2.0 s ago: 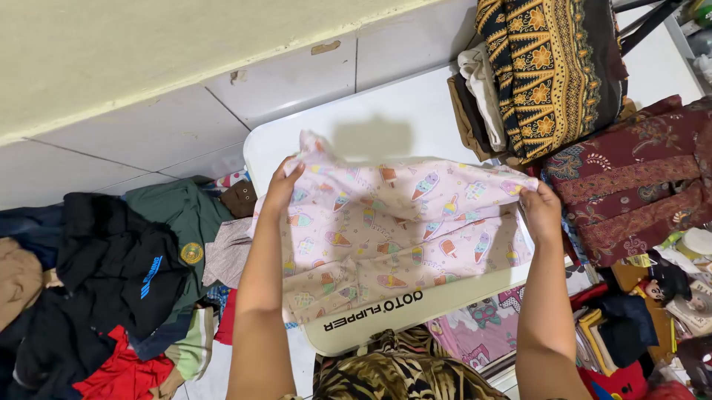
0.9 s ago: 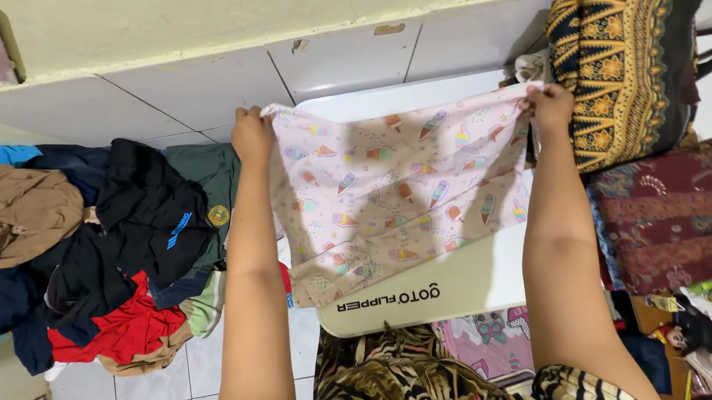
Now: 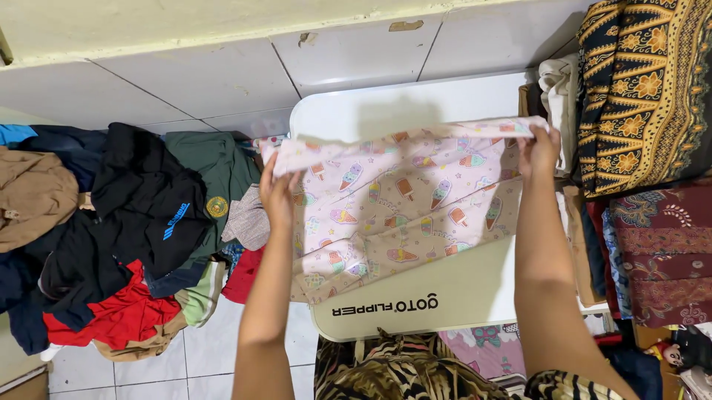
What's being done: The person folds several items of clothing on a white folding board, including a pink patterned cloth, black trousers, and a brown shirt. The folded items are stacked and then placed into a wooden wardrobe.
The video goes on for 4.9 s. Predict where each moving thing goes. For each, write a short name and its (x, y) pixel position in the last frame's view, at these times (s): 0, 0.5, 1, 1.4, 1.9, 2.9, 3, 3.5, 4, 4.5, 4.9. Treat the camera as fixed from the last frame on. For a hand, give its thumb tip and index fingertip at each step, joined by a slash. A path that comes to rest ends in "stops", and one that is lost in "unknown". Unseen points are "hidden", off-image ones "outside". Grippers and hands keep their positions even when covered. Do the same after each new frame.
pink ice-cream patterned shirt: (403, 200) (403, 219) (400, 221) (396, 222) (393, 222) (390, 215) (389, 217) (381, 222) (382, 212) (384, 204) (389, 204)
left hand: (287, 176)/(277, 155) (315, 252)/(284, 243) (302, 259)/(285, 255) (358, 295)/(338, 271) (348, 301)/(340, 280) (270, 208)/(265, 206) (273, 214)/(271, 214) (254, 226)/(243, 218) (291, 269)/(299, 260) (292, 235)/(287, 227) (292, 248)/(295, 247)
right hand: (532, 126)/(539, 120) (524, 185)/(548, 178) (509, 200)/(545, 194) (494, 207)/(536, 203) (477, 207)/(512, 192) (430, 226)/(430, 222) (431, 226)/(431, 222) (431, 225)/(430, 220) (387, 239)/(383, 230) (374, 231)/(375, 217) (375, 226)/(376, 222)

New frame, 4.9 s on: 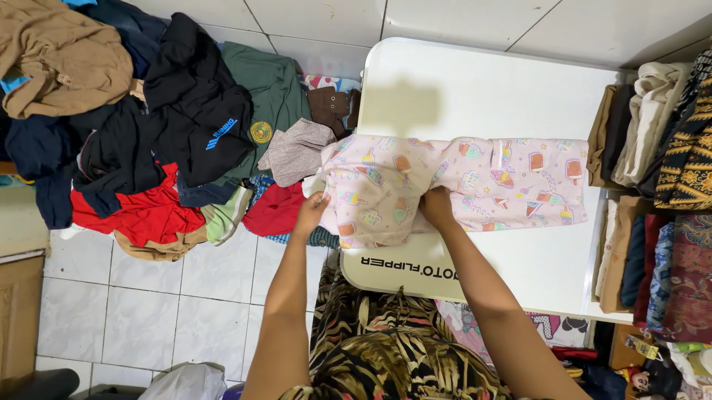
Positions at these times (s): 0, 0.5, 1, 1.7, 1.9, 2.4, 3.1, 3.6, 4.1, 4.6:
pink ice-cream patterned shirt: (439, 178) (441, 185) (441, 182) (447, 185) (449, 183) (450, 183) (461, 190) stops
left hand: (331, 197)/(332, 197) (337, 190)/(329, 188) (340, 193)/(334, 177) (339, 220)/(366, 206) (359, 242)/(378, 216) (359, 206)/(362, 197) (343, 173)/(326, 159) (391, 202)/(388, 176) stops
right hand: (418, 197)/(419, 193) (406, 224)/(415, 211) (421, 228)/(411, 209) (412, 225)/(405, 216) (416, 211)/(407, 204) (419, 199)/(413, 193) (434, 183)/(439, 183) (577, 181)/(614, 175) (581, 175)/(605, 173) (562, 189)/(572, 196)

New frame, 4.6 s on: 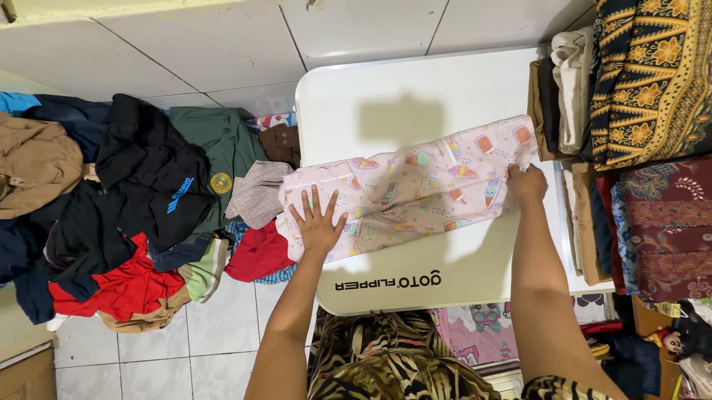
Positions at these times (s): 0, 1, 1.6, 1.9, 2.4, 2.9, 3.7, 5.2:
pink ice-cream patterned shirt: (412, 194) (372, 219) (354, 219) (354, 224) (412, 183) (424, 188) (414, 205) (418, 182)
left hand: (345, 215)/(336, 192) (343, 214)/(362, 198) (306, 231)/(304, 219) (295, 227)/(267, 215) (353, 180)/(382, 176) (364, 173)/(379, 179) (375, 218)/(356, 209) (402, 124)/(396, 119)
right hand: (510, 163)/(524, 168) (400, 208)/(416, 185) (416, 224)/(435, 212) (416, 230)/(417, 224) (458, 230)/(446, 186) (429, 274)/(423, 251) (459, 226)/(471, 219) (472, 140)/(483, 134)

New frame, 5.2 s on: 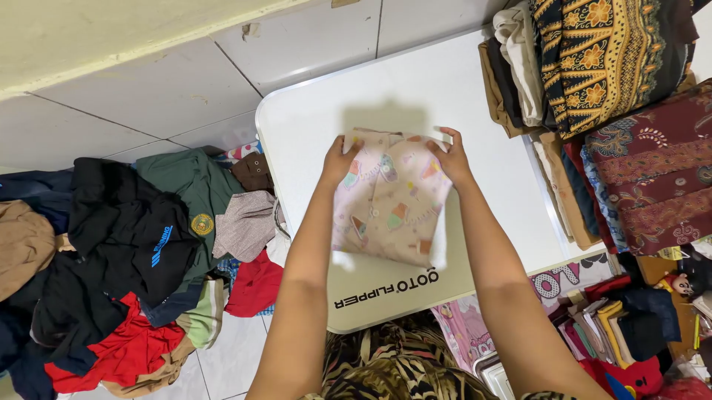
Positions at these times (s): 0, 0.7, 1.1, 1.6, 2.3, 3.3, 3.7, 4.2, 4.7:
pink ice-cream patterned shirt: (389, 194) (388, 193) (391, 196) (389, 201) (391, 204) (392, 223) (438, 226) (556, 260) outside
left hand: (360, 142)/(354, 138) (344, 171)/(337, 179) (350, 213)/(342, 208) (348, 223)/(332, 211) (364, 205)/(348, 195) (365, 254)/(363, 239) (394, 262)/(389, 241) (477, 270)/(472, 246) (641, 191)/(627, 165)
right hand: (432, 143)/(442, 135) (447, 170)/(444, 179) (425, 225)/(430, 229) (432, 236)/(441, 235) (416, 226)/(421, 215) (415, 228)/(390, 219) (508, 207)/(479, 189) (684, 287)/(660, 250) outside

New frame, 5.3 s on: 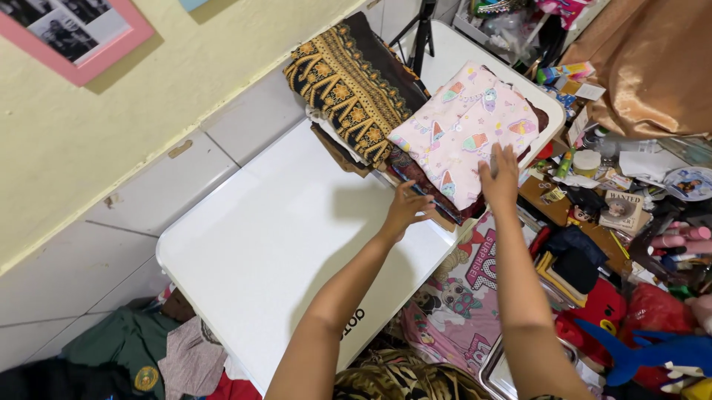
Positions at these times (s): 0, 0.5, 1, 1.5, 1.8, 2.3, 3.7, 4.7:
pink ice-cream patterned shirt: (467, 133) (448, 141) stops
black garment with blue logo: (67, 381) (67, 381) (67, 381) (67, 381) (67, 381) (67, 381) (67, 381) outside
left hand: (426, 200)/(413, 182) (328, 246)/(323, 229) (248, 311)/(245, 293) outside outside outside outside outside
right hand: (481, 161)/(497, 143) (390, 231)/(395, 210) (296, 290)/(290, 263) outside/(177, 384) outside outside outside outside

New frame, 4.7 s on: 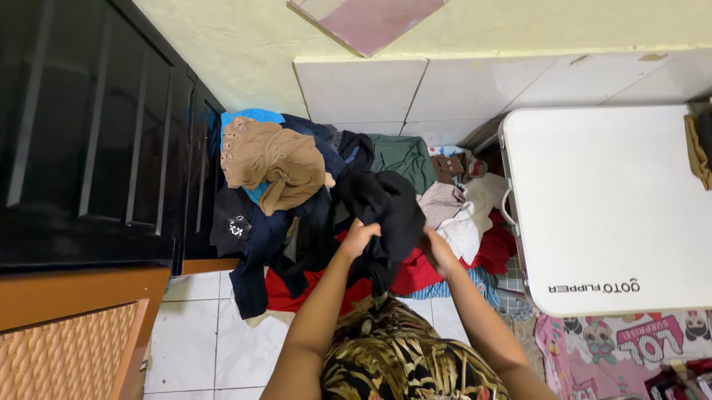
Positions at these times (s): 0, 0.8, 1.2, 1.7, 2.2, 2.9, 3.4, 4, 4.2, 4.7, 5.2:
black garment with blue logo: (384, 217) (422, 249) (500, 251) (593, 271) (597, 274) (580, 272) (659, 256) outside outside (686, 257) (696, 267)
left hand: (380, 226)/(386, 214) (375, 238)/(398, 221) (477, 261)/(475, 220) (577, 270)/(586, 243) (600, 293)/(594, 242) (580, 291)/(563, 246) (672, 283)/(661, 244) outside outside outside outside/(700, 246)
right hand: (423, 225)/(410, 221) (450, 275)/(449, 244) (536, 288)/(534, 260) (642, 302)/(628, 278) (646, 299)/(632, 278) (649, 294)/(668, 275) outside outside outside outside outside

